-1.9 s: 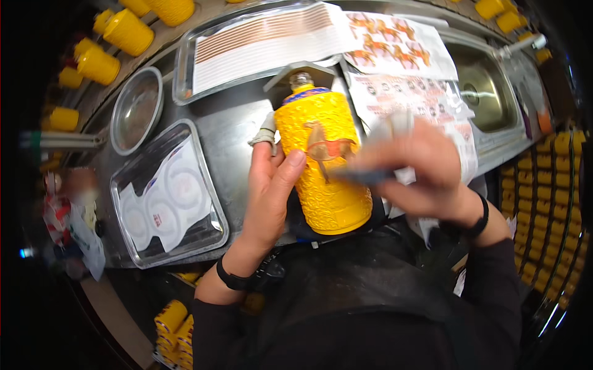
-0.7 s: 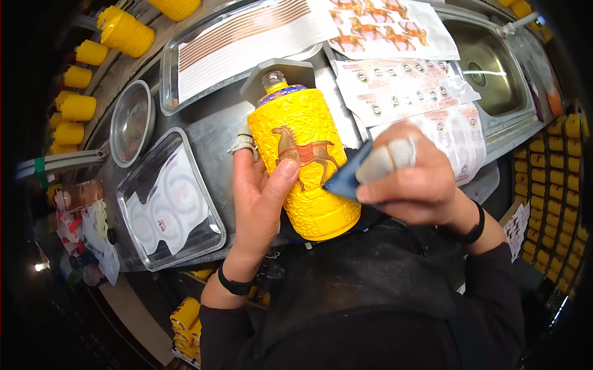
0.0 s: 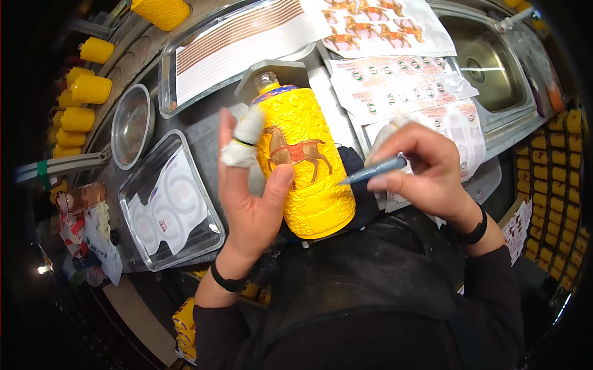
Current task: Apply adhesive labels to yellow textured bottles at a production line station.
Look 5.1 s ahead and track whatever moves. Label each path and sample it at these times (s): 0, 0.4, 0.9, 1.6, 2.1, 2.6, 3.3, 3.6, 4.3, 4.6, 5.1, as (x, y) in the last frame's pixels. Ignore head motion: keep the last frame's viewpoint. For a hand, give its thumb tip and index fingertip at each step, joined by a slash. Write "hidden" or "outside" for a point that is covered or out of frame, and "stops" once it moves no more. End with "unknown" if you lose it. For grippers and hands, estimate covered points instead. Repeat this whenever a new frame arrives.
blue scraper: (372, 171) (401, 205) hidden hidden hidden hidden hidden hidden hidden hidden (390, 199)
left hand: (285, 165)/(252, 116) (322, 199)/(321, 167) (278, 178)/(277, 143) (291, 217)/(289, 190) (303, 196)/(293, 173) (205, 191)/(191, 166) (137, 216)/(129, 203) (139, 218)/(128, 207) (209, 214)/(196, 208) (209, 214)/(198, 209) (204, 212)/(196, 204)
right hand: (371, 182)/(371, 165) (377, 159)/(373, 152) (347, 199)/(334, 176) (351, 209)/(334, 195) (368, 187)/(362, 166) (400, 163)/(396, 141) (409, 145)/(403, 130) (402, 137)/(396, 122) (404, 140)/(398, 121) (400, 143)/(394, 125) (384, 143)/(379, 125)

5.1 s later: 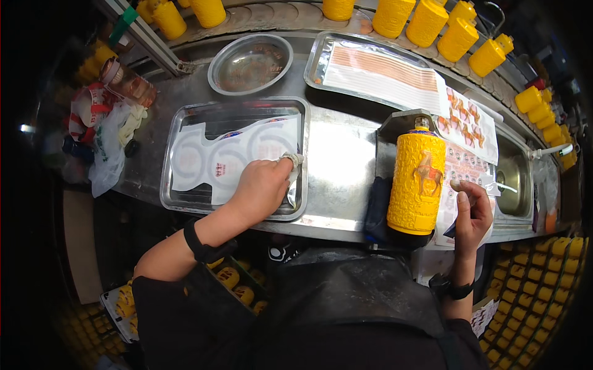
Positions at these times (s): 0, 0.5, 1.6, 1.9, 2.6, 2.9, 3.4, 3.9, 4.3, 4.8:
blue scraper: (451, 230) (452, 238) (471, 238) (472, 226) (484, 172) (487, 137) (485, 152) (511, 179) (530, 245) (493, 274)
white backing paper sheet: (232, 154) (226, 155) (199, 135) (166, 104) (364, 77) (429, 75) (433, 76) (499, 101) (538, 198) (506, 273)
small red lettering decal: (220, 169) (220, 169) hidden hidden (346, 79) (410, 85) (385, 91) (282, 52) (239, 66) hidden
left hand: (288, 182)/(287, 170) (293, 179)/(286, 162) (174, 127)/(169, 106) (128, 79)/(126, 57) unknown
right hand: (462, 195)/(463, 184) (466, 204)/(469, 195) (482, 203)/(484, 194) (481, 188)/(487, 173) (388, 59)/(363, 36) (483, 82)/(463, 69) (490, 102)/(465, 77) (521, 128)/(511, 116) (543, 223)/(545, 211) (506, 288)/(504, 286)

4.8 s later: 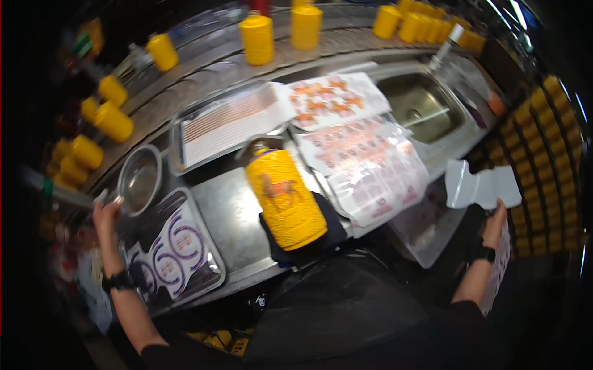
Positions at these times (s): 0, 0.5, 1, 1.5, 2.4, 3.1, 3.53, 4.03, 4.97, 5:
blue scraper: (468, 198) (463, 223) (462, 170) (445, 176) (376, 201) (329, 227) (331, 221) stops
white backing paper sheet: (482, 186) (465, 209) hidden hidden hidden hidden hidden hidden hidden hidden
small red lettering decal: hidden hidden hidden (148, 238) (243, 229) (294, 218) stops
left hand: (112, 206)/(102, 195) (116, 213)/(110, 208) (148, 219)/(138, 211) (144, 240)/(132, 229) (235, 229)/(216, 199) (288, 220)/(257, 188) (284, 222)/(250, 190) (289, 225)/(252, 191) stops
right hand: (495, 196)/(493, 195) (472, 212)/(469, 212) (465, 152)/(465, 147) (413, 137)/(411, 124) (353, 167)/(347, 152) (304, 213)/(306, 178) (306, 215)/(306, 178) (305, 213)/(305, 176) stops

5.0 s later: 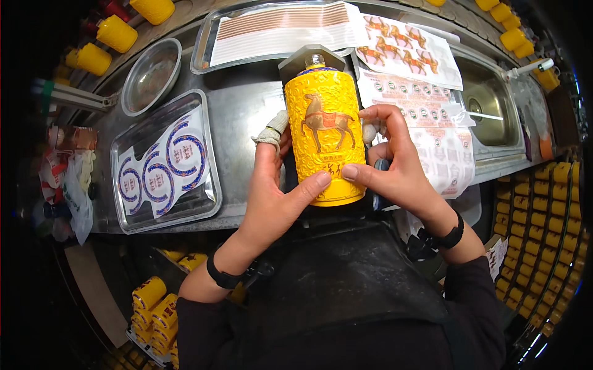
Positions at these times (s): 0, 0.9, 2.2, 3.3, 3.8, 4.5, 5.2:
blue scraper: (379, 185) (377, 186) (378, 188) hidden (376, 187) (370, 189) (403, 138)
right hand: (348, 171)/(364, 117) (347, 170)/(363, 117) (347, 166)/(362, 116) (360, 154)/(366, 114) (349, 164)/(364, 116) (344, 156)/(363, 116) (405, 127)/(401, 119)

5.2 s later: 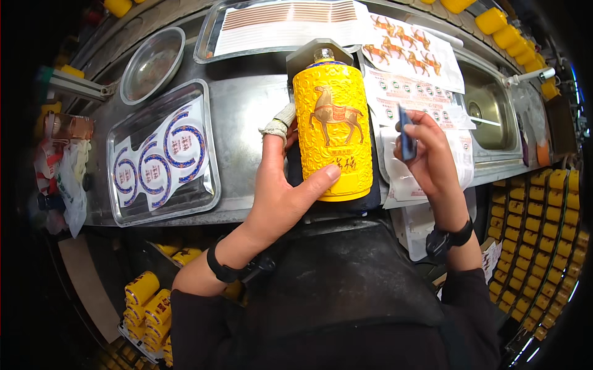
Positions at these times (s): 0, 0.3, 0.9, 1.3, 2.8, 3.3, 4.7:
yellow textured bottle with horse decal: (333, 129) (332, 130) (328, 128) (328, 128) (332, 125) (326, 133) (329, 143)
blue scraper: (406, 135) (378, 165) (390, 162) (383, 181) hidden (411, 146) (400, 68)
left hand: (335, 167)/(298, 110) (334, 165)/(298, 110) (336, 190)/(316, 143) (324, 199)/(306, 177) (343, 193)/(318, 113) (316, 204)/(277, 108) (243, 3)/outside
right hand: (408, 125)/(404, 116) (372, 161)/(381, 142) (392, 147)/(394, 135) (356, 163)/(370, 151) (387, 185)/(381, 172) (398, 92)/(394, 88) (378, 24)/(373, 16)

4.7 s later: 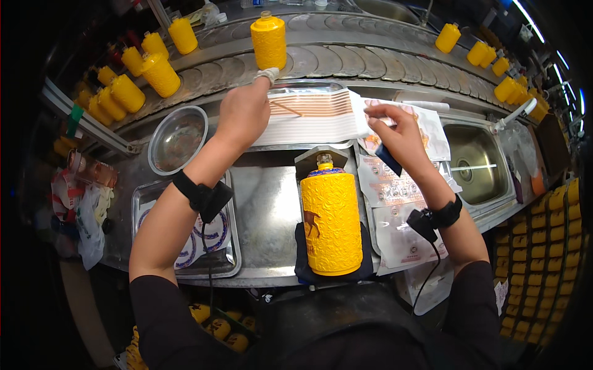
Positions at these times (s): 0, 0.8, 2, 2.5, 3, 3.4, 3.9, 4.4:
yellow textured bottle with horse decal: (331, 220) (331, 220) (327, 206) (329, 215) (333, 222) (336, 231) stops
blue scraper: (389, 159) (454, 249) (406, 282) (408, 284) (406, 282) (406, 282) (402, 280) (396, 279)
thin gold decal strip: (286, 108) (385, 208) (352, 262) (354, 263) (354, 261) (350, 259) (351, 260) (370, 258)
left hand: (261, 100)/(260, 93) (335, 210)/(342, 201) (324, 264)/(296, 221) (325, 267)/(301, 224) (326, 265)/(304, 222) (308, 272)/(292, 239) (312, 283)/(317, 269) (348, 271)/(344, 273)
right hand: (370, 122)/(367, 112) (416, 209)/(414, 211) (382, 258)/(385, 259) (386, 258)/(388, 260) (383, 255)/(386, 258) (383, 255)/(385, 258) (380, 253)/(383, 256) (372, 254)/(374, 255)

